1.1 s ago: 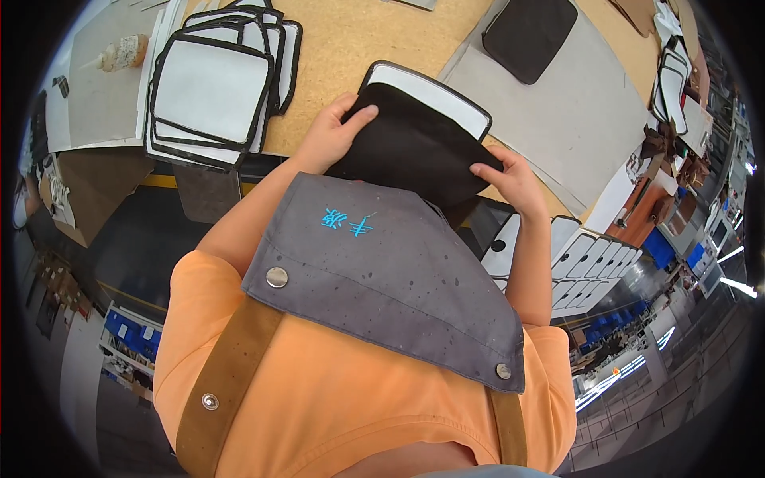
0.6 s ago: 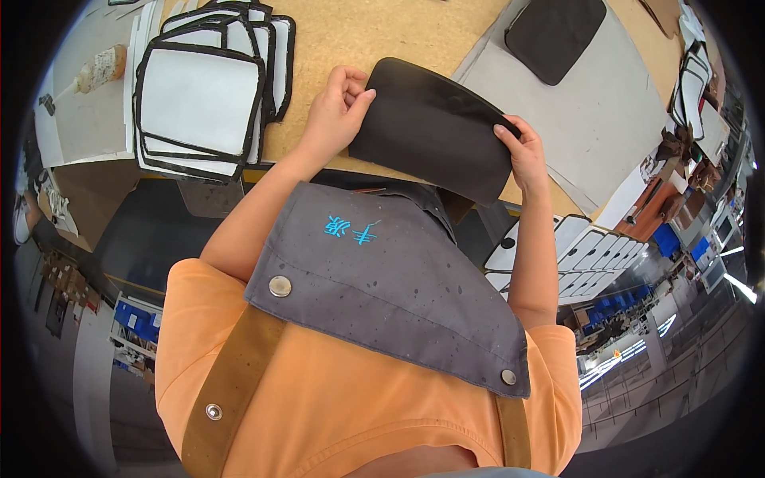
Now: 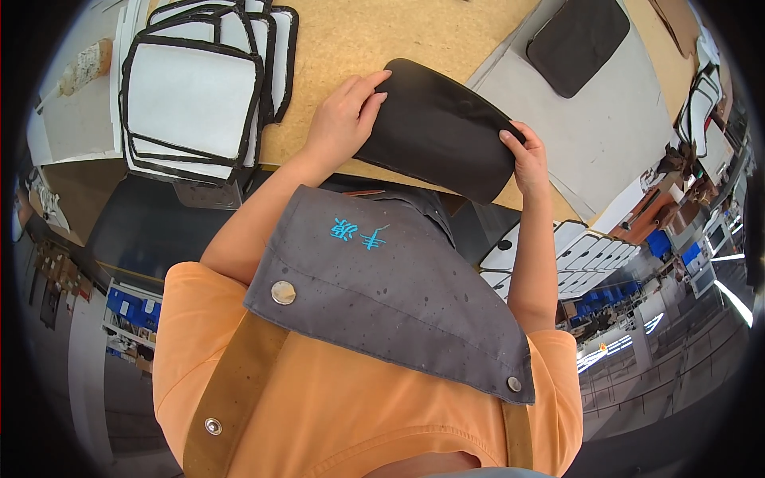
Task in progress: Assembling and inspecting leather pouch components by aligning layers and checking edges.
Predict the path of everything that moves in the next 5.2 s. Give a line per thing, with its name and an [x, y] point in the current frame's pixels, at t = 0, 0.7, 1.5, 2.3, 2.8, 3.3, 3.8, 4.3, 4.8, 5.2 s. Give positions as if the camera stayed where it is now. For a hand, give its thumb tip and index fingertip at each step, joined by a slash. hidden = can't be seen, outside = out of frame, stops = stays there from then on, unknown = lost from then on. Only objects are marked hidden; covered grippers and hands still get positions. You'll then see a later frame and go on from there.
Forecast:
left hand: [381, 96]/[388, 74] [380, 99]/[390, 73] [365, 102]/[383, 76] [391, 105]/[406, 69] [357, 90]/[367, 66] [354, 93]/[379, 68] [386, 112]/[405, 75] [403, 111]/[419, 73] [417, 129]/[441, 91] [420, 127]/[443, 90]

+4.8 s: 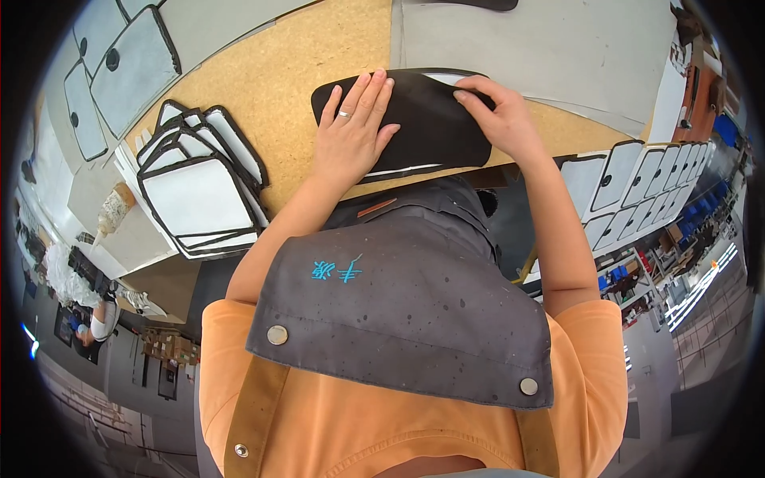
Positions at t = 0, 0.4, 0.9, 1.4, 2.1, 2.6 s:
left hand: [394, 127]/[389, 82] [395, 125]/[390, 81] [406, 118]/[404, 76] [436, 123]/[440, 82] [433, 113]/[444, 74] [435, 108]/[448, 68]
right hand: [458, 95]/[456, 88] [458, 92]/[457, 91] [462, 73]/[465, 70] [457, 74]/[459, 74] [469, 94]/[465, 109] [464, 92]/[466, 110]

